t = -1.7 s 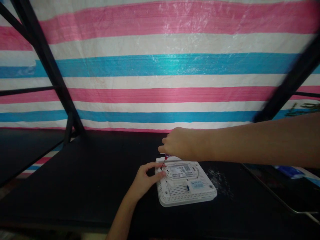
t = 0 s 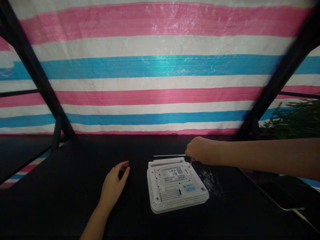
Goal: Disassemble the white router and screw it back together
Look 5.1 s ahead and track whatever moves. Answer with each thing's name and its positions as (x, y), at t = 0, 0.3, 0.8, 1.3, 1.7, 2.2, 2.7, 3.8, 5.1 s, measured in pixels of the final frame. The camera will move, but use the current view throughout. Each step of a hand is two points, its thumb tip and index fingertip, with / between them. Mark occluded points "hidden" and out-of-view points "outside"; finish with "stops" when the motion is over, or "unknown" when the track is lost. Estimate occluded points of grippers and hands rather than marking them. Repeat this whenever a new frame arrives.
small red and blue screwdriver: (193, 160) (192, 160) (195, 155) (194, 157) (192, 159) (196, 158) (204, 167) (211, 168) (136, 160)
left hand: (128, 167)/(128, 162) (128, 167)/(128, 162) (129, 168)/(129, 163) (129, 168)/(129, 163) (129, 168)/(128, 163) (138, 181)/(137, 169) (155, 187)/(149, 179) (147, 191)/(141, 179) (122, 196)/(119, 182)
right hand: (193, 162)/(192, 158) (187, 162)/(188, 160) (195, 155)/(198, 150) (195, 157)/(197, 152) (182, 156)/(186, 154) (190, 153)/(198, 152) (201, 167)/(199, 176) (210, 170)/(209, 167) (134, 165)/(137, 161)

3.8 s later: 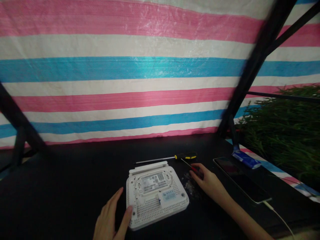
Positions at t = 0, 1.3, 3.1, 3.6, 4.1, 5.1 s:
small red and blue screwdriver: (193, 169) (114, 171) hidden hidden hidden hidden
left hand: (125, 205)/(121, 190) (96, 215)/(95, 198) (107, 205)/(104, 191) (102, 213)/(110, 197) (105, 210)/(106, 193) (107, 208)/(105, 193)
right hand: (191, 171)/(191, 168) (111, 176)/(116, 171) (158, 178)/(171, 179) (172, 195)/(180, 190) (188, 195)/(189, 191) (189, 193)/(188, 198)

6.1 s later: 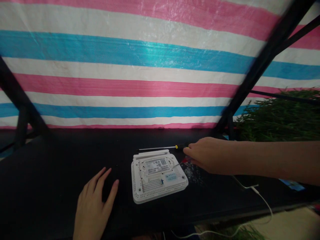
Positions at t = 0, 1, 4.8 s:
white router: (158, 176) (159, 166) (161, 184)
small red and blue screwdriver: (185, 161) (189, 164) (188, 193)
left hand: (115, 185)/(111, 173) (148, 174)/(134, 155) (131, 205)/(132, 183)
right hand: (194, 160)/(188, 159) (188, 165)/(184, 171) (187, 207)/(207, 210)

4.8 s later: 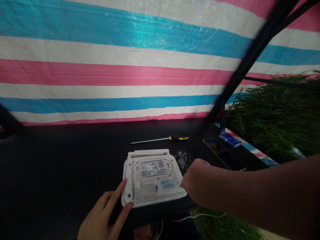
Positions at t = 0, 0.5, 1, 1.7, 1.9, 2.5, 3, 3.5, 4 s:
small red and blue screwdriver: (182, 185) hidden hidden (188, 178) (187, 183) (187, 184) (188, 185) (206, 167) (189, 148)
left hand: (123, 202)/(124, 180) (123, 203)/(124, 180) (125, 203)/(125, 180) (185, 184)/(192, 189) (187, 182)/(191, 187) (191, 181)/(189, 177) (192, 180)/(188, 176) (171, 200)/(168, 169) (172, 200)/(169, 169)
right hand: (180, 199)/(200, 201) (187, 185)/(193, 188) (187, 197)/(188, 192) (186, 182)/(183, 181) (182, 142)/(187, 172) (190, 150)/(193, 174) (190, 156)/(192, 175) (225, 120)/(223, 145) (211, 129)/(203, 137)

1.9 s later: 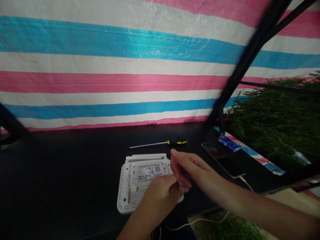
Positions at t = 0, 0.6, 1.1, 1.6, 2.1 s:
small red and blue screwdriver: (180, 185) (181, 187) (181, 188) (195, 170) (186, 152)
left hand: (182, 186)/(187, 190) (186, 184)/(185, 180) (188, 183)/(183, 179) (166, 203)/(165, 172) (167, 203)/(165, 172)
right hand: (172, 145)/(179, 175) (180, 153)/(185, 177) (181, 158)/(184, 178) (212, 124)/(212, 148) (208, 132)/(199, 140)

